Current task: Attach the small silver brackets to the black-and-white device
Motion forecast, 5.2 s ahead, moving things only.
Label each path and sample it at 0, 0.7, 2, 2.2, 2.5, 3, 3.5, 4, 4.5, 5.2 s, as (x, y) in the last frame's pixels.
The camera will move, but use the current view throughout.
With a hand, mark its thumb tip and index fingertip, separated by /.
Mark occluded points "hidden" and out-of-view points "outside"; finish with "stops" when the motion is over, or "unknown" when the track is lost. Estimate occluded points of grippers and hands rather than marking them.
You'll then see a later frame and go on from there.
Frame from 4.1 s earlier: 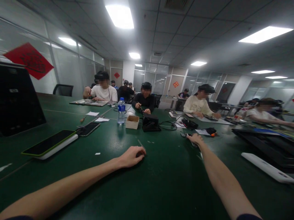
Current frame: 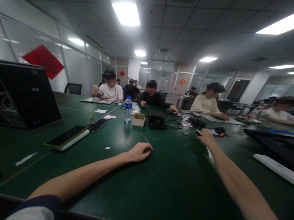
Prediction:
black-and-white device: (199, 134) (184, 137) (154, 166) stops
bunch of small silver brackets: (186, 132) (186, 132) (186, 132) (184, 135) (181, 140) (173, 152) stops
right hand: (198, 136)/(201, 132) (183, 141)/(186, 140) (187, 127)/(191, 128) (183, 130)/(184, 129) (176, 137)/(176, 133) (181, 138)/(182, 134) (173, 128)/(178, 127) (174, 141)/(171, 140) (181, 146)/(177, 143) (183, 146)/(181, 147)

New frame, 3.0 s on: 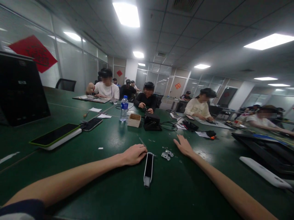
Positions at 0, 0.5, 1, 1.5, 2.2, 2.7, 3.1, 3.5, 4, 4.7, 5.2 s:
right hand: (175, 141)/(177, 137) (168, 131)/(173, 130) (169, 143)/(165, 142) (176, 149)/(171, 146) (178, 149)/(175, 150) (179, 149)/(176, 148) (178, 149)/(176, 148) (178, 148)/(176, 148) (179, 150)/(177, 150) (176, 151)/(175, 150) (158, 157)/(156, 156)

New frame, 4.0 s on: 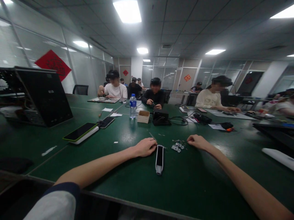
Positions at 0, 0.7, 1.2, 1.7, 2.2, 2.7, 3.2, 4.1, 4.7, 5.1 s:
right hand: (190, 142)/(188, 142) (186, 142)/(185, 141) (168, 148)/(166, 147) (168, 147)/(167, 147) (166, 149)/(164, 148) (169, 146)/(166, 142) (188, 142)/(186, 142) (183, 138)/(182, 140) (164, 145)/(163, 146) (162, 146)/(162, 149)

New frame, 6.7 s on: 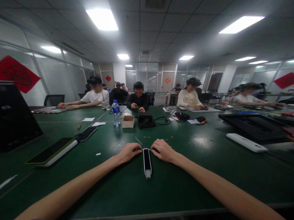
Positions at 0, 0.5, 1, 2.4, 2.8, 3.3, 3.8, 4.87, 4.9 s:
right hand: (152, 150)/(152, 150) (155, 147)/(155, 146) (174, 145)/(173, 145) (174, 149)/(175, 149) (166, 142)/(167, 144) (154, 149)/(154, 150) (153, 152)/(154, 151) (152, 152)/(151, 150) (152, 152)/(151, 150)

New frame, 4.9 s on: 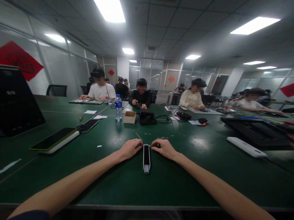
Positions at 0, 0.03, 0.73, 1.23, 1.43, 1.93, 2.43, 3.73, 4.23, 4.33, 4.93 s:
right hand: (152, 149)/(151, 147) (152, 148)/(151, 147) (150, 148)/(148, 143) (151, 148)/(150, 146) (150, 148)/(150, 147) (154, 142)/(153, 142) (168, 138)/(165, 138) (168, 137)/(169, 138) (168, 137)/(167, 138) (168, 137)/(167, 137) (160, 139)/(158, 138)

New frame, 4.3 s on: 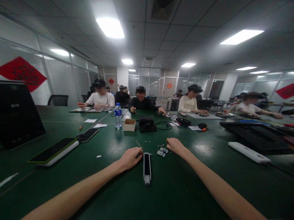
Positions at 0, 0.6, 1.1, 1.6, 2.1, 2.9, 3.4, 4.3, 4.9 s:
black-and-white device: (147, 167) (147, 167) (147, 167) (147, 167) (147, 167) (148, 167) (155, 171) (154, 171) (146, 167)
left hand: (141, 155)/(142, 155) (142, 156)/(143, 152) (143, 153)/(144, 152) (137, 156)/(140, 154) (140, 156)/(142, 154) (141, 155)/(142, 155) (142, 162)/(143, 161) (143, 162)/(140, 164) (142, 155)/(142, 155)
right hand: (169, 144)/(168, 144) (161, 146)/(158, 145) (146, 151)/(145, 151) (155, 156)/(154, 154) (154, 156)/(153, 156) (153, 156)/(152, 156) stops

